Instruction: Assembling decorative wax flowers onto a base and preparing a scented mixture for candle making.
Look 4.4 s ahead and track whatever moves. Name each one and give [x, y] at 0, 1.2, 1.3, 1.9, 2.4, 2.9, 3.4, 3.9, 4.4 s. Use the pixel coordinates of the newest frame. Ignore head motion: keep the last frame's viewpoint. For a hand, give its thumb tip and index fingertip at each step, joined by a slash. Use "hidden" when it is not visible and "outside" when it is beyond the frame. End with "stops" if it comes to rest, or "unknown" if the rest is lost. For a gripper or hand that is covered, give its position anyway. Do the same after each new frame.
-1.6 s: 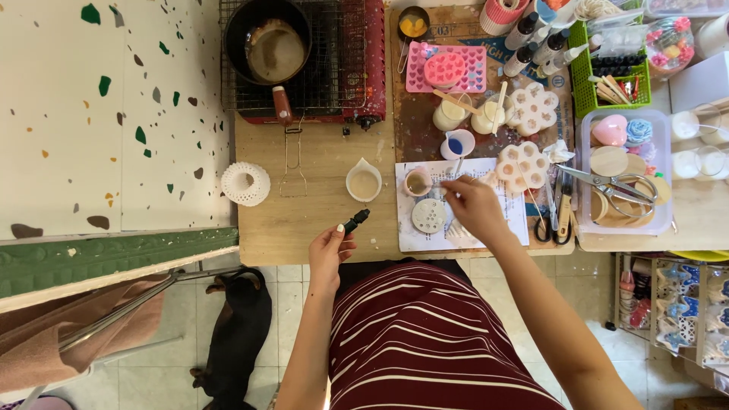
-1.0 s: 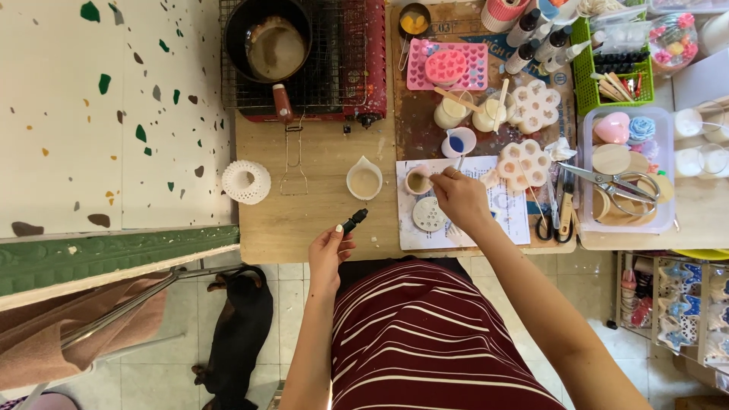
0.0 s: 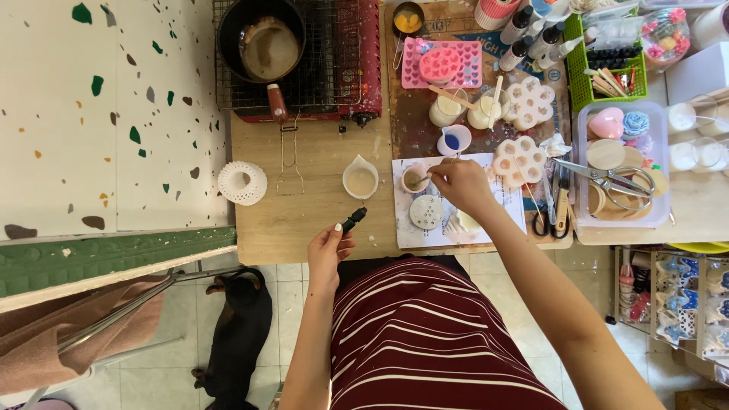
right hand: [435, 175]/[431, 172] [435, 175]/[432, 171] [433, 177]/[432, 176] [429, 178]/[428, 175] [430, 177]/[429, 174] [443, 177]/[440, 173] [434, 191]/[431, 187] [430, 187]/[429, 182] [430, 186]/[427, 182]

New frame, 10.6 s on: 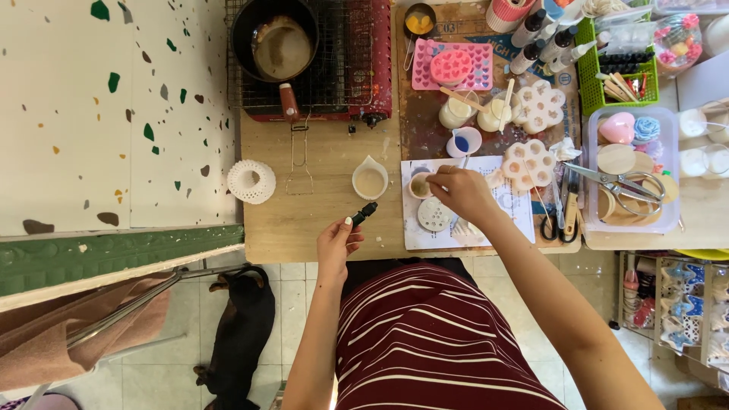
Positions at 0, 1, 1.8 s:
small dark dropper bottle: [362, 215] [363, 216] [381, 225]
thin metal stirring spoon: [426, 181] [444, 205] [538, 175]
left hand: [347, 220]/[355, 219] [348, 220]/[354, 221] [365, 230]/[370, 231]
right hand: [432, 187]/[431, 183] [458, 222]/[455, 212] [558, 198]/[553, 197]

